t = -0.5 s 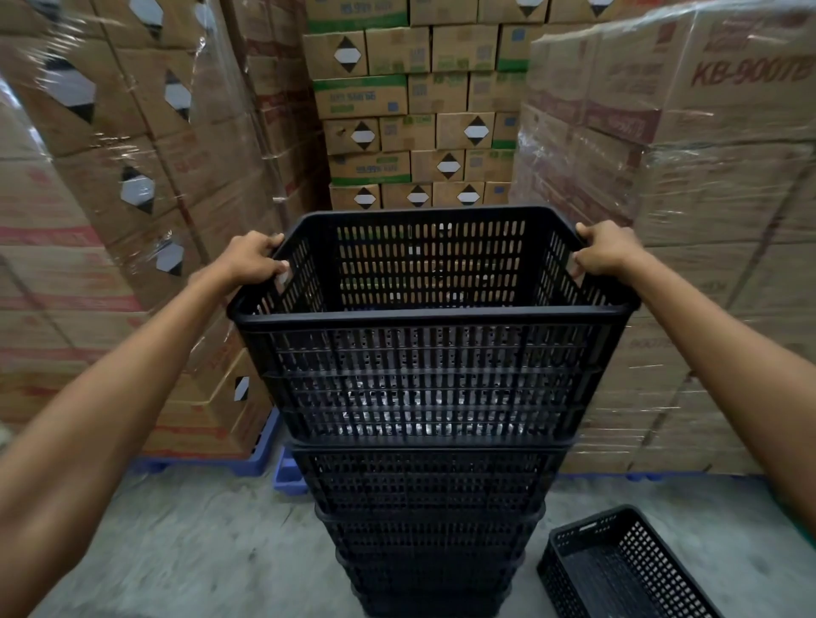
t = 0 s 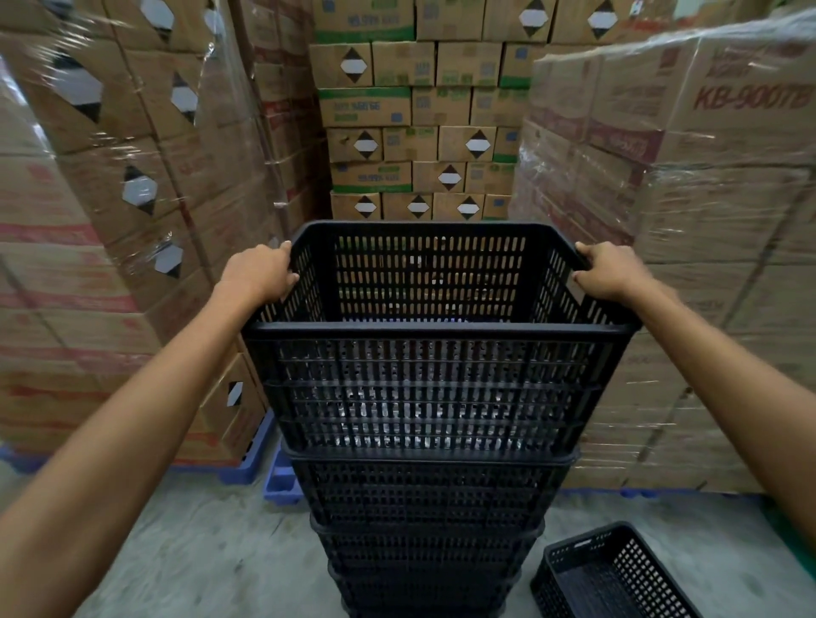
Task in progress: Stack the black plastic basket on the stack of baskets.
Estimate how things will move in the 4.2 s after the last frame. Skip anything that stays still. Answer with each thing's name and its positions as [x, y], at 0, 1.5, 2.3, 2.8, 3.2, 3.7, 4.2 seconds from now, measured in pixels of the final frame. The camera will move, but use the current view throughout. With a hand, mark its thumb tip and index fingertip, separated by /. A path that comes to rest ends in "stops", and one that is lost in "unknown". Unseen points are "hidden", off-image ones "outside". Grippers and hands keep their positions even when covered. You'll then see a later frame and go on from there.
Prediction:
black plastic basket: [436, 338] [418, 374] stops
black plastic basket: [609, 582] [609, 582] [609, 582] [668, 613] outside [730, 538] outside
left hand: [297, 269]/[285, 244] [424, 239]/[420, 216] [690, 550]/[691, 553] [603, 558]/[592, 531] [574, 545]/[572, 539] [594, 485]/[587, 483] [678, 336]/[676, 315]
right hand: [574, 275]/[579, 245] [607, 257]/[615, 242] outside outside outside outside outside

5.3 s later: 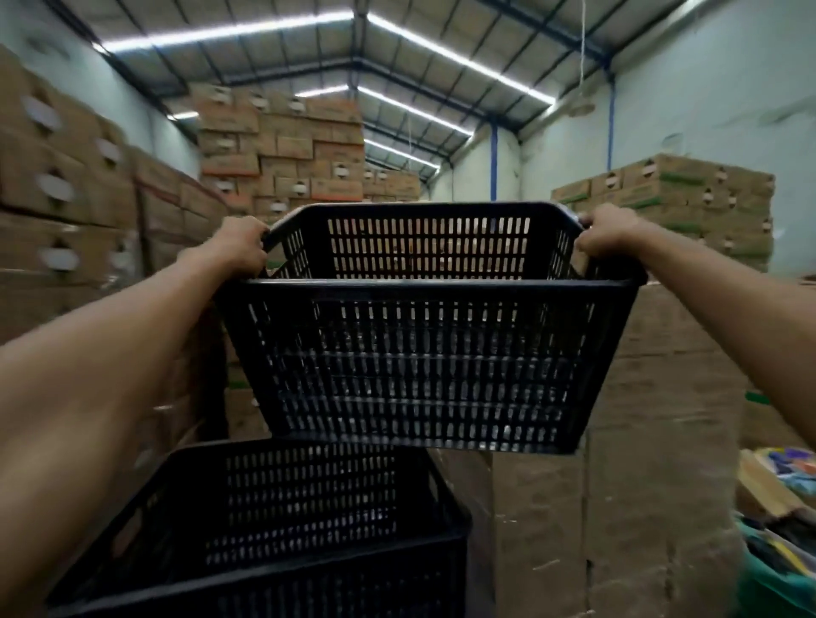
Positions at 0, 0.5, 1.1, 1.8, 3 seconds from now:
black plastic basket: [427, 325] [293, 410] [296, 424] [295, 439] [311, 437]
left hand: [257, 248]/[266, 244] [79, 316]/[75, 312] [81, 339]/[90, 322] [73, 343]/[88, 329] [112, 349]/[124, 321]
right hand: [582, 242]/[574, 241] [434, 310]/[433, 308] [416, 321]/[418, 315] [420, 323]/[415, 314] [417, 333]/[416, 311]

